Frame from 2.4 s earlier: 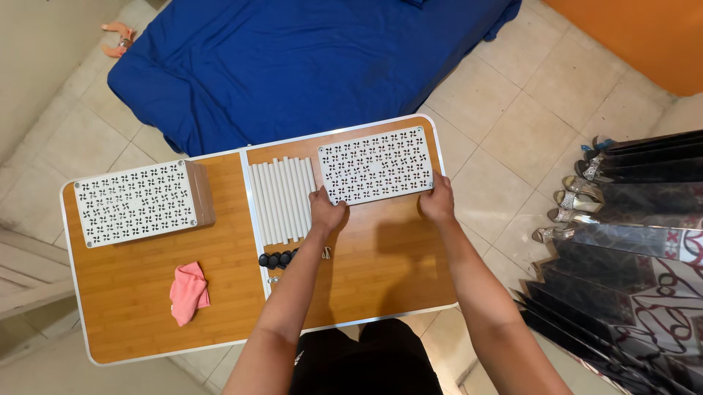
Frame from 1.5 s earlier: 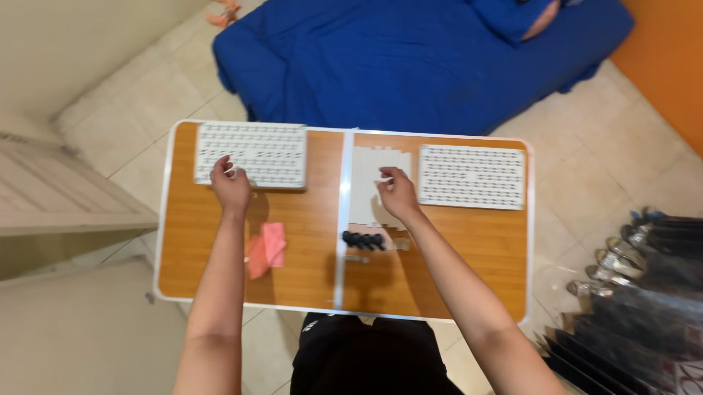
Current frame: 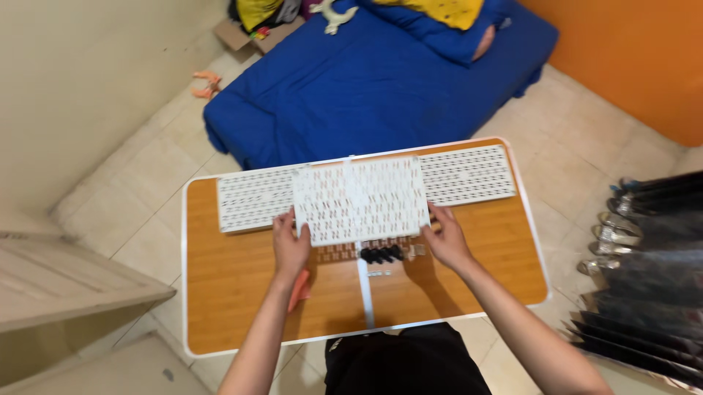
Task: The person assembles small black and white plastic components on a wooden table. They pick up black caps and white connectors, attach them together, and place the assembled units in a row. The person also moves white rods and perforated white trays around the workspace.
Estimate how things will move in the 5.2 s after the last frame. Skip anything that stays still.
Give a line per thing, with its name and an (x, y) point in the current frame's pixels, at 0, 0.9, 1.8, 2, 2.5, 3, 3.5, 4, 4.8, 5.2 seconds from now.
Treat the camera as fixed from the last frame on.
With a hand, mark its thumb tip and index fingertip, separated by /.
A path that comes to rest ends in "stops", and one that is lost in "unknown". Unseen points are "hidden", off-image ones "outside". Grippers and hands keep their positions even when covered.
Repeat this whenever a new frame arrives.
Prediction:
white perforated tray: (360, 201) (468, 235) (464, 233) (464, 233) (474, 233) (472, 232) (468, 226) stops
left hand: (305, 225)/(296, 207) (434, 259)/(420, 242) (435, 264)/(411, 241) (437, 263)/(412, 240) (451, 276)/(446, 246) (444, 279)/(443, 252) (361, 268)/(356, 254) (297, 287)/(280, 265) (279, 273)/(253, 255) (243, 231)/(212, 217)
right hand: (424, 226)/(426, 202) (512, 251)/(518, 235) (512, 254)/(517, 232) (513, 255)/(518, 231) (508, 266)/(505, 239) (505, 272)/(501, 244) (488, 269)/(498, 243) (416, 275)/(416, 258) (390, 271)/(383, 264) (368, 226)/(366, 223)

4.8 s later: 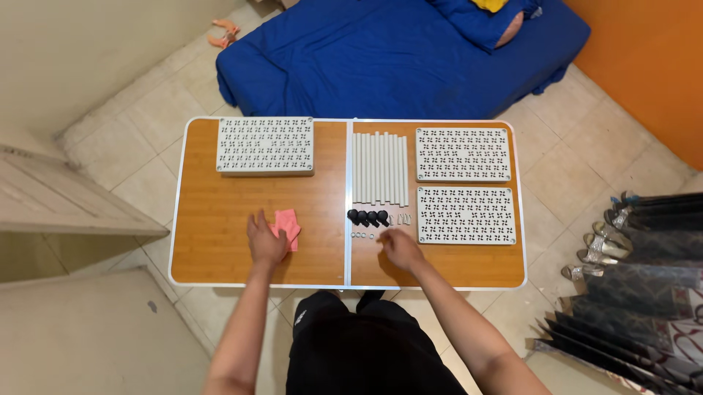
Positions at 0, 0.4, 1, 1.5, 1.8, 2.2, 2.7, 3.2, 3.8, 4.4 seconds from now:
white perforated tray: (265, 145) (265, 145) (265, 145) (273, 141) (276, 134) (346, 133) (459, 152) (471, 143) stops
left hand: (281, 229)/(259, 209) (252, 186)/(224, 167) (244, 171)/(226, 158) (239, 167)/(237, 158) (238, 164)/(236, 153) (292, 151)/(288, 146) (402, 169)/(401, 156) (424, 162)/(423, 149) (416, 170)/(416, 156) (358, 163)/(357, 158)
right hand: (387, 242)/(382, 234) (372, 197)/(371, 194) (327, 174)/(338, 163) (322, 171)/(330, 160) (326, 165)/(334, 152) (394, 168)/(404, 157) (497, 184)/(504, 178) (509, 173)/(511, 162) (505, 173)/(507, 162) (469, 162)/(467, 148)

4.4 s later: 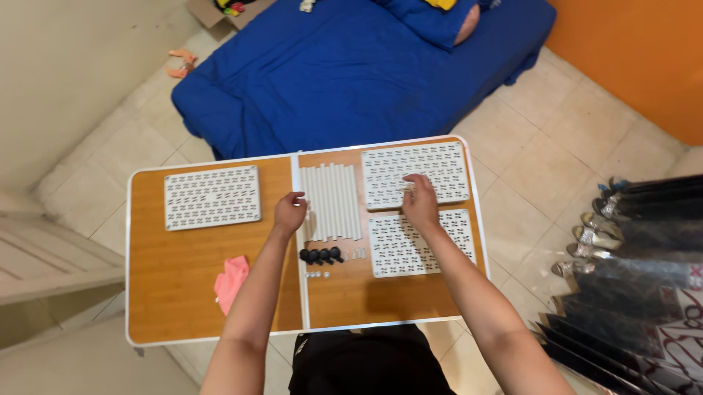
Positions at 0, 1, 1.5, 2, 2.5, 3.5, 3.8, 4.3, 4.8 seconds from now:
white perforated tray: (212, 197) (224, 192) (228, 213) (281, 216) (362, 227) (415, 235) (417, 243) (417, 238) (420, 235)
left hand: (302, 199)/(302, 193) (193, 219)/(188, 212) (185, 235)/(185, 225) (230, 235)/(229, 218) (310, 244)/(300, 222) (375, 256)/(361, 238) (380, 261)/(369, 248) (383, 258)/(371, 245) (386, 253)/(375, 240)
right hand: (410, 194)/(406, 179) (269, 215)/(272, 197) (280, 227)/(281, 212) (336, 241)/(340, 221) (421, 253)/(424, 232) (467, 248)/(472, 235) (464, 252)/(472, 243) (463, 248)/(472, 242) (464, 246)/(474, 237)

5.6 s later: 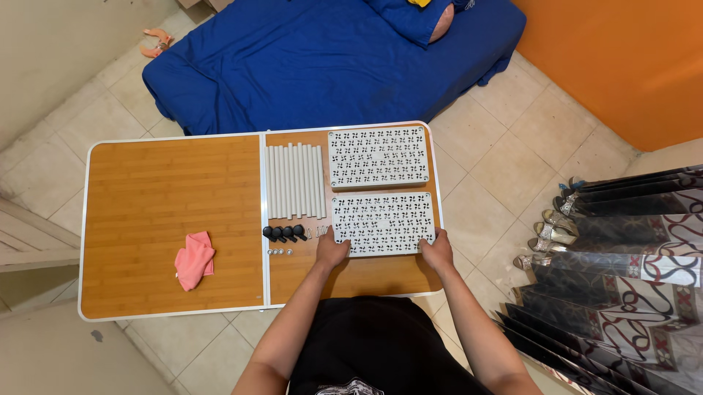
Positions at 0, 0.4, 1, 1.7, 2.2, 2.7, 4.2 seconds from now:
left hand: (348, 241)/(333, 225) (344, 242)/(338, 228) (284, 212)/(279, 199) (278, 159)/(282, 154) (301, 150)/(307, 149) (303, 153)/(314, 150) (290, 151)/(307, 147)
right hand: (423, 240)/(437, 229) (423, 241)/(435, 227) (373, 240)/(371, 232) (314, 224)/(312, 227) (308, 222)/(307, 224) (307, 217)/(307, 215) (303, 223)/(304, 220)

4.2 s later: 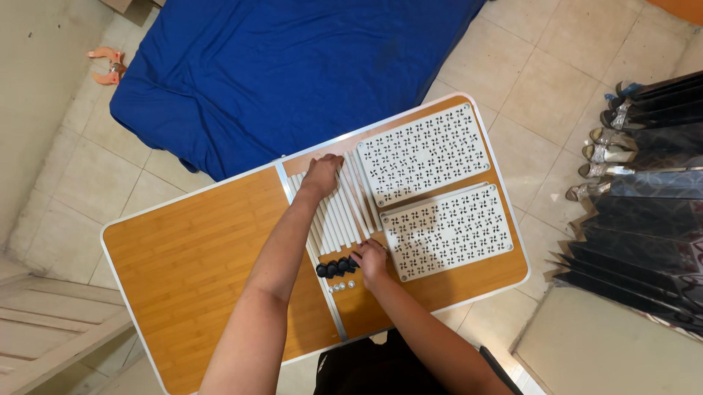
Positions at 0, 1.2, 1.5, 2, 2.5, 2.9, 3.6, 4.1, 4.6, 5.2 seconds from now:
left hand: (326, 177)/(341, 162) (334, 171)/(338, 152) (337, 176)/(332, 149) (341, 180)/(332, 150) (338, 174)/(328, 149) (316, 168)/(326, 153) (323, 174)/(329, 153) (326, 172)/(331, 147) (309, 174)/(317, 156) (318, 174)/(326, 154)
right hand: (364, 248)/(362, 242) (365, 244)/(369, 233) (367, 245)/(372, 231) (370, 244)/(374, 228) (370, 242)/(374, 229) (363, 247)/(362, 242) (366, 249)/(370, 237) (366, 248)/(370, 235) (361, 249)/(359, 242) (361, 249)/(361, 238)

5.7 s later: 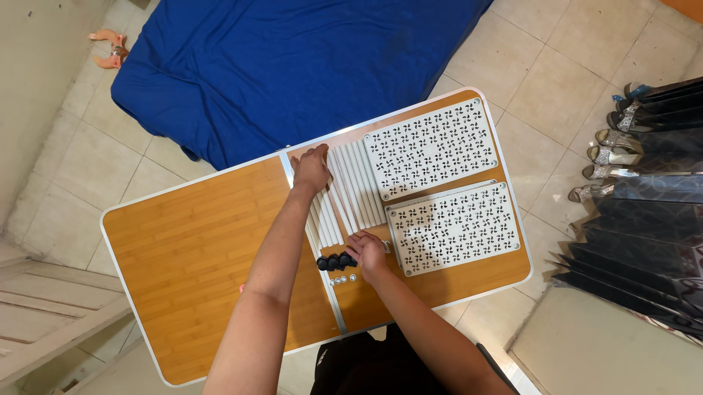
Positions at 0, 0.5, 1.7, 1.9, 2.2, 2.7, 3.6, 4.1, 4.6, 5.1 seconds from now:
left hand: (319, 167)/(325, 148) (320, 169)/(327, 145) (315, 185)/(321, 155) (314, 178)/(325, 154) (318, 175)/(321, 153) (320, 180)/(322, 161) (307, 187)/(313, 158) (294, 174)/(297, 154) (301, 186)/(304, 164) (306, 183)/(313, 157)
right hand: (361, 241)/(360, 231) (362, 242)/(362, 232) (355, 246)/(353, 236) (356, 246)/(355, 235) (358, 245)/(356, 235) (359, 243)/(357, 233) (348, 250)/(347, 239) (345, 247)/(346, 239) (342, 245)/(342, 238) (349, 248)/(346, 238)

